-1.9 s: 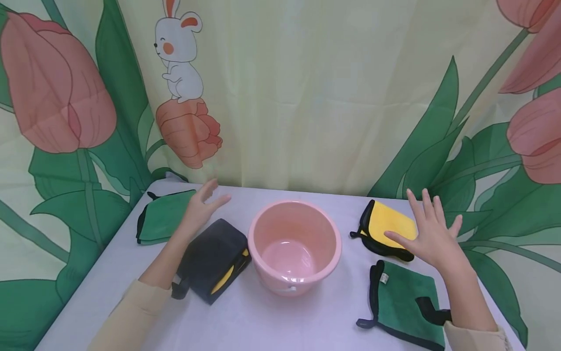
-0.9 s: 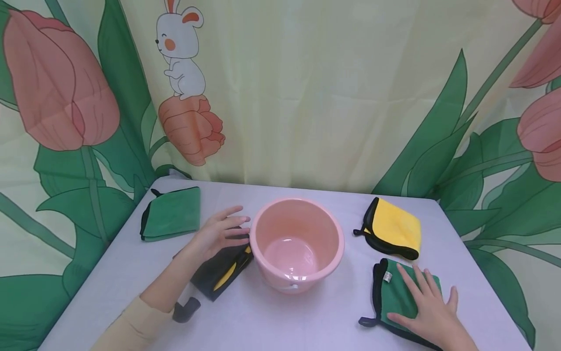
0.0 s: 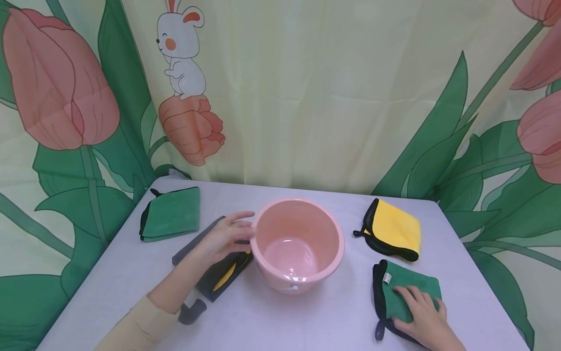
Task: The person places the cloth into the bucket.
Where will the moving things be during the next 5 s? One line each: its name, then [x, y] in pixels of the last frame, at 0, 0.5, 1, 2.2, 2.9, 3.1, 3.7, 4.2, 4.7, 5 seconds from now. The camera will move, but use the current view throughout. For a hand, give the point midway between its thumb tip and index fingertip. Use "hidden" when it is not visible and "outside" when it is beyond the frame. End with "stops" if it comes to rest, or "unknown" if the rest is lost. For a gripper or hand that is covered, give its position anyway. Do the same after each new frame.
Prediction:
green cloth with black trim and white tag: [408, 300] [408, 297] [407, 289] [392, 219] [331, 215] [316, 219] [302, 225] [298, 228] [296, 234] [296, 238]
right hand: [396, 308] [399, 305] [405, 298] [390, 229] [337, 232] [321, 234] [297, 241] [290, 243] [286, 251] [284, 251]

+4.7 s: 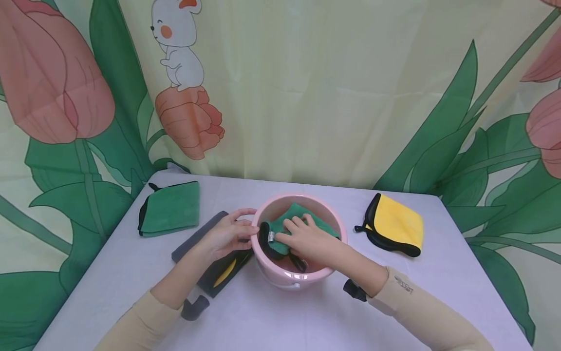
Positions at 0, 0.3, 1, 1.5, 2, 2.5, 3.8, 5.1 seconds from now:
green cloth with black trim and white tag: [298, 231] [298, 235] [295, 251] stops
yellow cloth with black trim: [395, 224] [395, 224] [395, 224] [395, 224] [395, 224] [395, 224] [393, 217] [382, 197]
right hand: [287, 248] [285, 248] [286, 248] [304, 229] [380, 193] [392, 217] [392, 231] [393, 206]

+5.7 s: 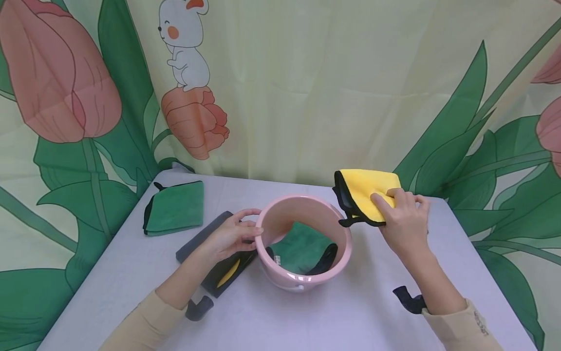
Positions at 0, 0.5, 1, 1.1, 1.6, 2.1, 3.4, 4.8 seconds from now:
yellow cloth with black trim: [368, 196] [334, 208] [305, 223] [302, 224] [296, 230] [295, 237] [300, 240] [300, 240]
right hand: [380, 205] [349, 216] [318, 230] [313, 232] [302, 238] [294, 244] [336, 207] [352, 233]

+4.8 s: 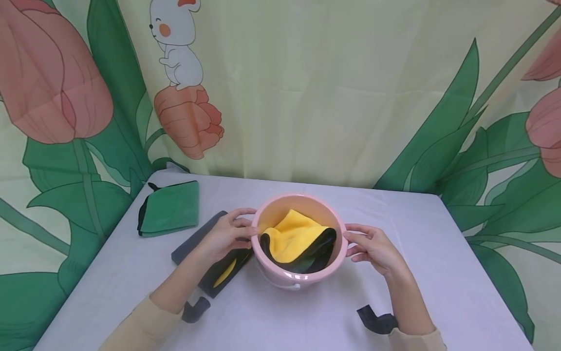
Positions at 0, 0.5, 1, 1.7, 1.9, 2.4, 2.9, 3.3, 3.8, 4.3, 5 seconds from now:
dark gray cloth with yellow lining: [220, 266] [220, 266] [220, 266] [218, 249] [218, 248] [217, 246] [216, 240] [216, 238] [210, 195] [240, 176] [292, 219]
left hand: [260, 221] [236, 228] [222, 256] [217, 269] [218, 270] [221, 267] [227, 262] [227, 256] [227, 209] [257, 193] [310, 238]

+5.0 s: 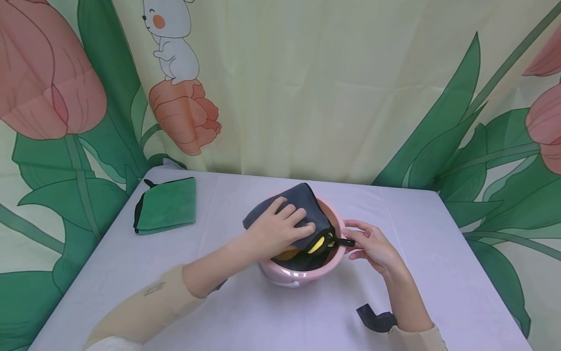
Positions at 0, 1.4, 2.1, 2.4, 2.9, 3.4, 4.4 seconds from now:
dark gray cloth with yellow lining: [291, 217] [301, 232] [297, 235] stops
left hand: [309, 236] [307, 257] [246, 209] [209, 206] [175, 214] [169, 218] [176, 210]

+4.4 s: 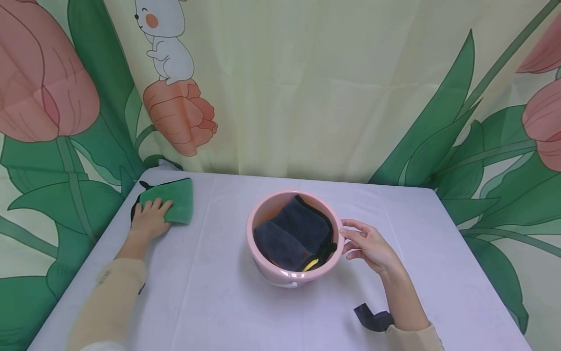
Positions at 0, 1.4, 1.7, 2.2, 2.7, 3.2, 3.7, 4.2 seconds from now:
green cloth with black trim: [167, 202] [201, 184] [225, 180] [269, 199] [295, 233] [302, 233] [302, 236] [302, 238]
left hand: [172, 211] [199, 177] [222, 172] [258, 189] [290, 222] [303, 233] [304, 247] [304, 250]

